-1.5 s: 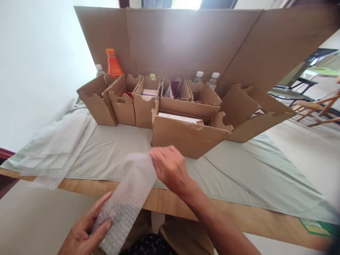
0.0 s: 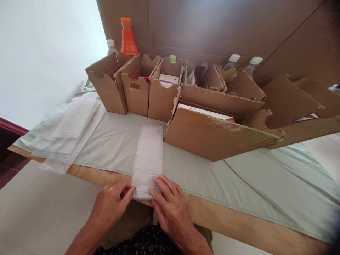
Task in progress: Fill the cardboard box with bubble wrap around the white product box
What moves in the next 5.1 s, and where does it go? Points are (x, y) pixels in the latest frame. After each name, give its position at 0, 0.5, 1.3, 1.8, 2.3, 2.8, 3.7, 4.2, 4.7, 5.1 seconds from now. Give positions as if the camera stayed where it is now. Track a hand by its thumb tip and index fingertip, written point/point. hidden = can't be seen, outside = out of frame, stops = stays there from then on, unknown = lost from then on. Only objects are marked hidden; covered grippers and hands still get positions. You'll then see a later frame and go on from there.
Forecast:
bubble wrap strip: (148, 162) (148, 165) (146, 168) (144, 179) (145, 186) (140, 196) (299, 103) (252, 128) (262, 132) (262, 132)
left hand: (131, 188)/(132, 191) (135, 188)/(141, 181) (135, 180)/(139, 174) (134, 188)/(139, 181) (135, 188)/(138, 179) (135, 203)/(142, 186) unknown
right hand: (159, 200)/(149, 192) (164, 194)/(158, 184) (160, 190)/(154, 179) (162, 197)/(156, 185) (161, 198)/(156, 183) (157, 206)/(150, 195) (324, 106)/(321, 97) (257, 131)/(246, 137) (329, 151)/(314, 139) (259, 150)/(261, 135)

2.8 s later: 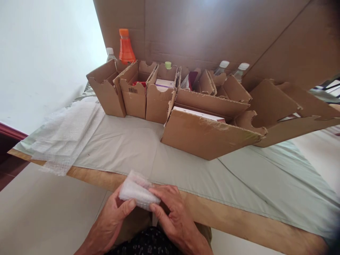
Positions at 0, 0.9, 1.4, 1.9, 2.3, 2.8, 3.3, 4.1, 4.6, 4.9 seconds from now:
bubble wrap strip: (139, 193) (275, 103) (240, 127) (248, 130) (248, 130) (248, 130) outside (330, 229) (320, 228) hidden
cardboard box holding a white product box: (209, 129) (209, 129) (209, 129) (209, 129) (209, 129) (211, 129) (251, 120) (269, 196) (267, 195) (301, 192)
right hand: (156, 202)/(148, 192) (294, 106)/(292, 98) (244, 130)/(236, 135) (302, 144)/(291, 135) (245, 146)/(247, 133) (268, 151)/(290, 132) (293, 172)/(321, 144) outside (280, 237)/outside (312, 222)/outside

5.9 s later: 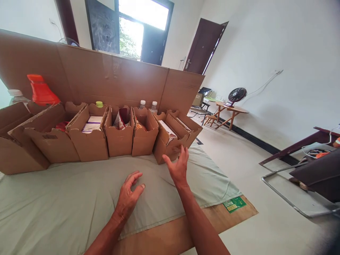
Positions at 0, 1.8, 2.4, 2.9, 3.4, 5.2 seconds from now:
cardboard box holding an orange snack bag: (144, 133) (176, 192) (125, 158) (136, 152) (130, 153) (130, 153)
left hand: (143, 183)/(143, 175) (120, 186)/(131, 177) (100, 182)/(89, 171) (75, 195)/(66, 178) outside outside

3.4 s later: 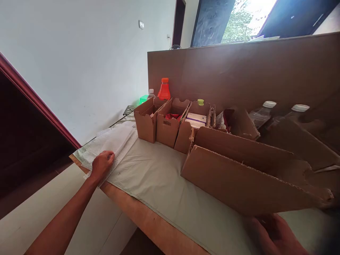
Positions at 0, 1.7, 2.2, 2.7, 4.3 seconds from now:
bubble wrap strip: (114, 142) (114, 142) (116, 139) (114, 134) hidden
left hand: (115, 155)/(116, 155) (105, 153)/(109, 148) (119, 148)/(118, 141) (115, 143)/(115, 140) (168, 238)/(184, 216)

